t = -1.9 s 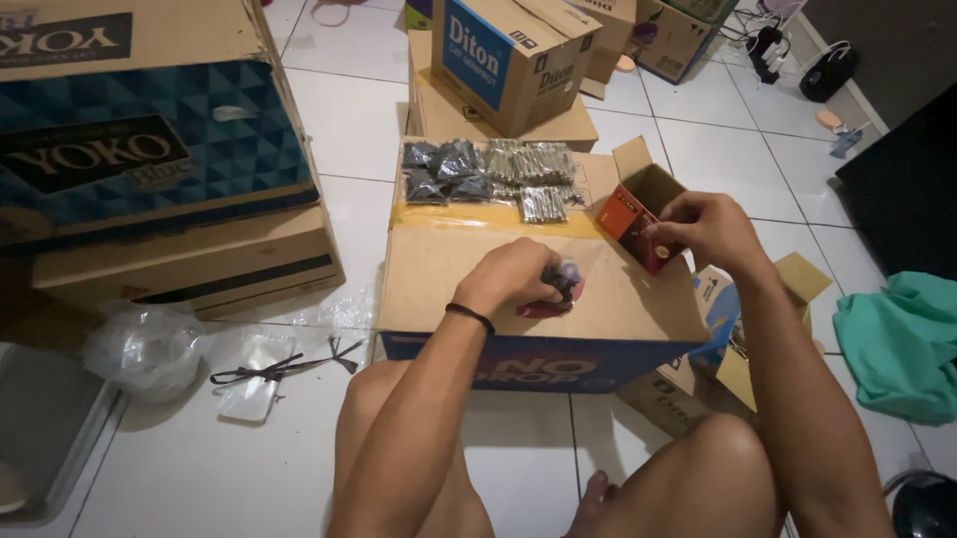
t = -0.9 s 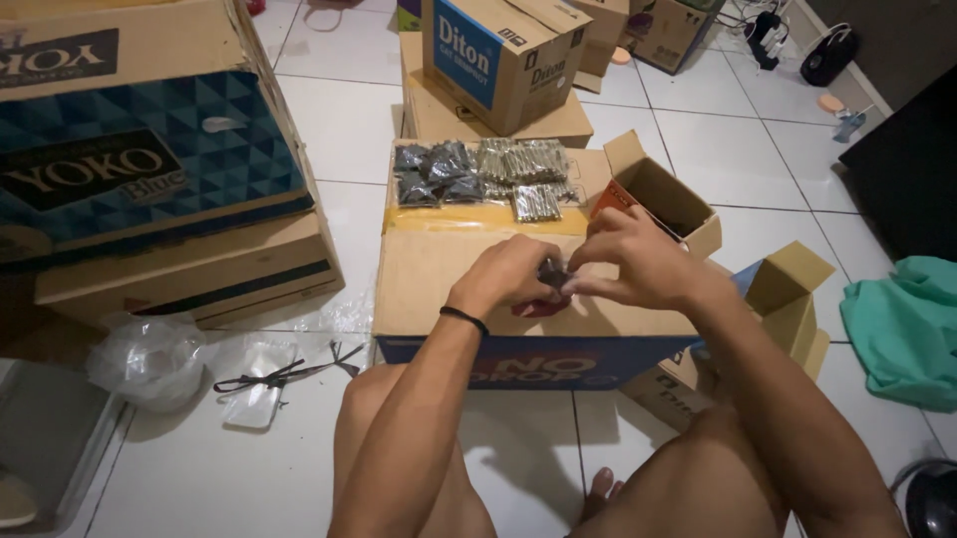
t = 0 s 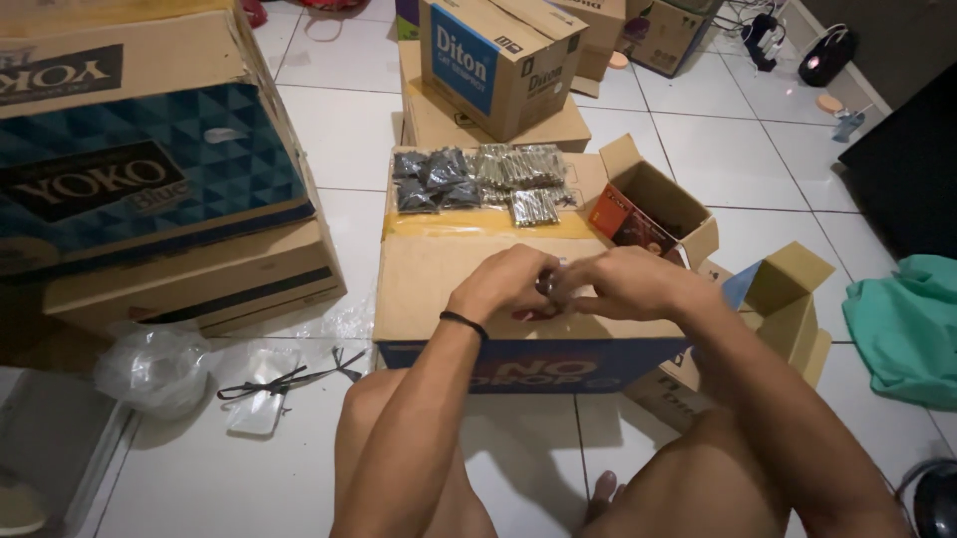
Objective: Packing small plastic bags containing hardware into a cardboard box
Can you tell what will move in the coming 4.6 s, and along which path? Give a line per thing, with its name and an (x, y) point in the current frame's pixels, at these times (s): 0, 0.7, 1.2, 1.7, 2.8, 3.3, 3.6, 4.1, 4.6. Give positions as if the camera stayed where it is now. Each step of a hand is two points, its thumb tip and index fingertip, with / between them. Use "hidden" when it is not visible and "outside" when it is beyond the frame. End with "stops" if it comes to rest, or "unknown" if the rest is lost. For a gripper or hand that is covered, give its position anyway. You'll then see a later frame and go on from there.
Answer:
right hand: (572, 306)/(557, 303) (553, 303)/(539, 298) (564, 294)/(561, 290) (552, 305)/(555, 296) (613, 233)/(647, 225) (618, 237)/(650, 240) (623, 240)/(659, 254) stops

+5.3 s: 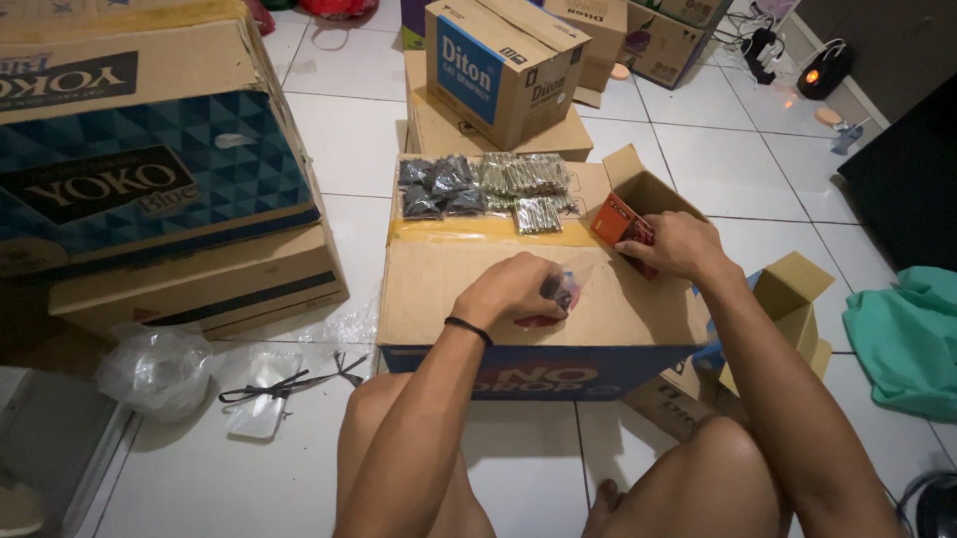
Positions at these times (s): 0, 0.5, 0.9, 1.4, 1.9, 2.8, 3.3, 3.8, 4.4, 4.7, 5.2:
right hand: (621, 247)/(643, 240) (622, 246)/(651, 246) (622, 254)/(648, 247) (625, 252)/(649, 246) (626, 253)/(646, 251) (628, 251)/(652, 257) (626, 233)/(647, 240) (670, 185)/(675, 189) (578, 270)/(573, 253) (575, 266)/(573, 251) (578, 277)/(570, 269)

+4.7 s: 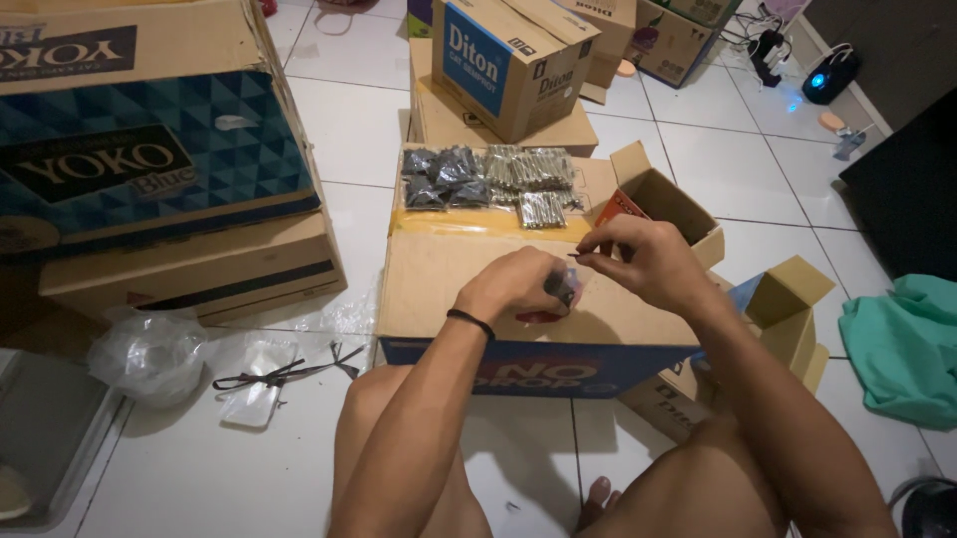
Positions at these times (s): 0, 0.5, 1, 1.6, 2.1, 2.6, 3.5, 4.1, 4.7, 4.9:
right hand: (581, 262)/(580, 247) (584, 274)/(575, 265) (570, 384)/(570, 376) (421, 463)/(425, 454) (468, 479)/(455, 463) (554, 424)/(565, 415) (622, 223)/(645, 224) (630, 226)/(658, 204) (626, 235)/(649, 231) (628, 233)/(655, 242)

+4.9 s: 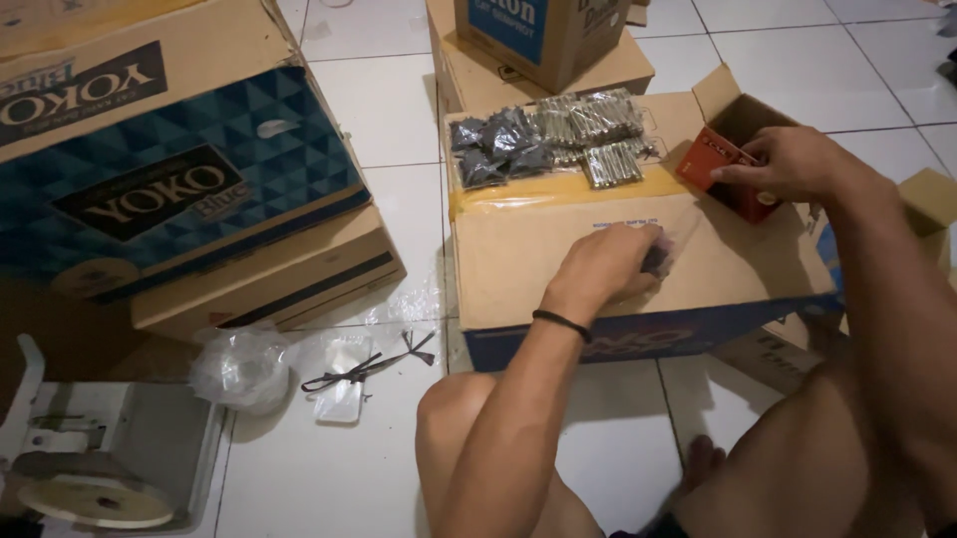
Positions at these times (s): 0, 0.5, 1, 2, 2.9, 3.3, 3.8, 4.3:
small plastic bag of black screws: (656, 256) (647, 254) (638, 257) (637, 249) (636, 239) (624, 219) stops
left hand: (647, 279)/(655, 249) (657, 288)/(661, 242) (670, 282)/(665, 250) (665, 277)/(668, 241) (659, 270)/(658, 227) (670, 239)/(643, 203) (654, 238)/(642, 203) (649, 237)/(638, 202)
right hand: (712, 175)/(744, 180) (735, 151)/(761, 163) (778, 153)/(784, 142) (720, 175)/(723, 164) (693, 277)/(671, 234) (675, 244)/(657, 235) (670, 239)/(655, 218) (656, 229)/(648, 203)

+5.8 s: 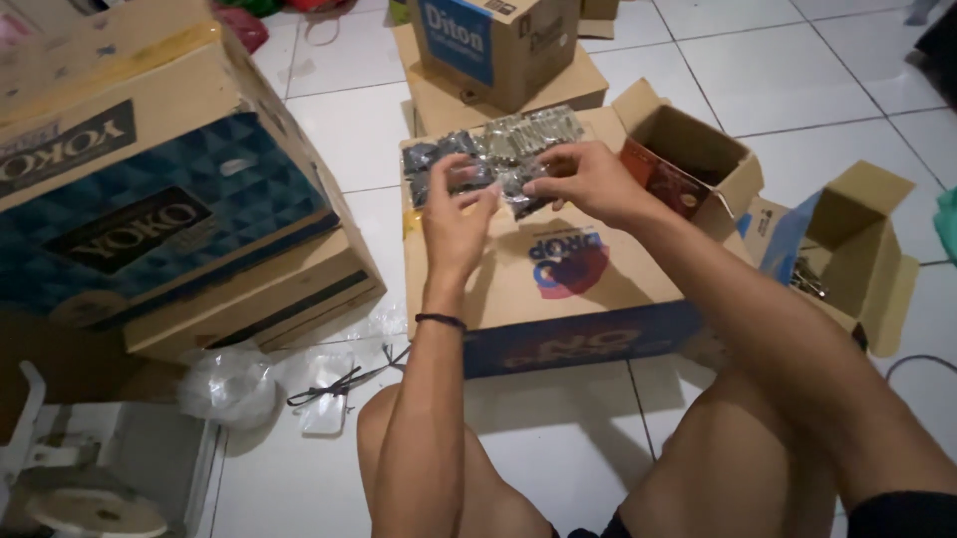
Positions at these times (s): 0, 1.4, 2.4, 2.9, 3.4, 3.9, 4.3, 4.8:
small plastic bag of black screws: (516, 185) (479, 141) stops
small empty clear plastic bag: hidden (352, 330) (616, 203) (591, 238) (586, 250) (587, 262) (540, 241) (539, 245)
left hand: (494, 192)/(460, 156) (360, 329)/(358, 324) (611, 240)/(614, 200) (599, 260)/(592, 221) (583, 259)/(589, 232) (571, 264)/(583, 232) (548, 255)/(559, 226) (549, 262)/(558, 223)
right hand: (523, 191)/(530, 162) (501, 248)/(511, 240) (638, 211)/(644, 228) (599, 245)/(599, 235) (594, 266)/(581, 256) (618, 277)/(590, 255) (804, 237)/(822, 232) (801, 269)/(808, 258)

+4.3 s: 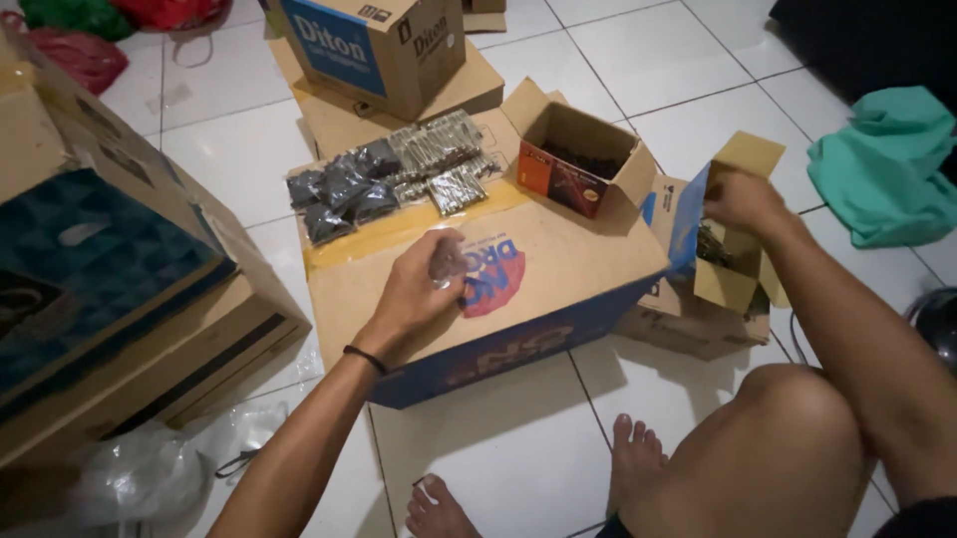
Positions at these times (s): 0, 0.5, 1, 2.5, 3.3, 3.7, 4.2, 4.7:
small empty clear plastic bag: (447, 260) (447, 264) (443, 263) (489, 274) (504, 235) (511, 314) (483, 271) (491, 245)
left hand: (457, 273)/(463, 242) (460, 279)/(462, 239) (471, 278)/(459, 241) (509, 293)/(496, 237) (491, 244)/(497, 237) (515, 318)/(509, 315) (484, 288)/(480, 277) (483, 256)/(475, 247)
right hand: (691, 209)/(706, 202) (695, 238)/(699, 226) (717, 205)/(731, 190) (467, 317)/(494, 302) (523, 269)/(505, 234) (526, 317)/(502, 299) (527, 272)/(507, 274) (542, 231)/(516, 223)

